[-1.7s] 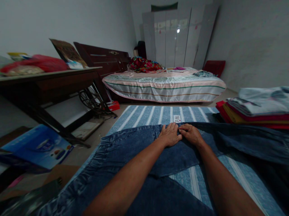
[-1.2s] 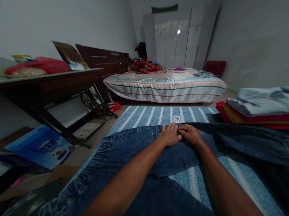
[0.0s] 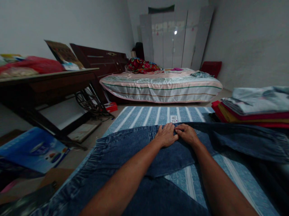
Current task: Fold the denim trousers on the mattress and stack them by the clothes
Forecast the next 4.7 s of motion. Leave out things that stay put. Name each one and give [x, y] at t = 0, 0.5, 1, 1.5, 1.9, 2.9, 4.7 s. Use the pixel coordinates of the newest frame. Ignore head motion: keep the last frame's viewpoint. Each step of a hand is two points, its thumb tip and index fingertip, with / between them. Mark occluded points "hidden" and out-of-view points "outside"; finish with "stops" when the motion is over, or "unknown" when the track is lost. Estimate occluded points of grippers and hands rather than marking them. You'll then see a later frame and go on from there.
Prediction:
right hand: [177, 130]/[173, 130] [177, 130]/[174, 130] [177, 130]/[174, 130] [177, 131]/[173, 130] [179, 127]/[176, 126] [181, 124]/[179, 124] [182, 123]/[180, 124]

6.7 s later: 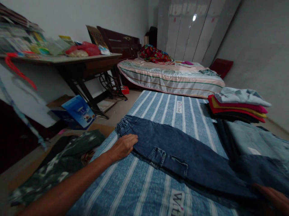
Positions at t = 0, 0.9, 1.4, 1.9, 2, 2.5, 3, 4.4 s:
dark blue denim trousers: [175, 149] [174, 152] [180, 151] [179, 147] [179, 146] [179, 142] [176, 140] [179, 142]
left hand: [131, 145]/[138, 144] [130, 146]/[137, 145] [129, 146]/[135, 144] [156, 159]/[164, 157] [161, 161]/[168, 160] [171, 164]/[176, 161] [171, 163]/[176, 160] [175, 165]/[179, 161]

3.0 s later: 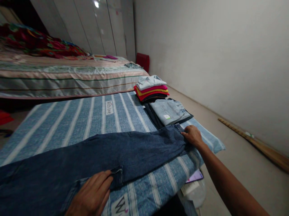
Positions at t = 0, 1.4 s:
right hand: [183, 132]/[184, 132] [189, 133]/[196, 137]

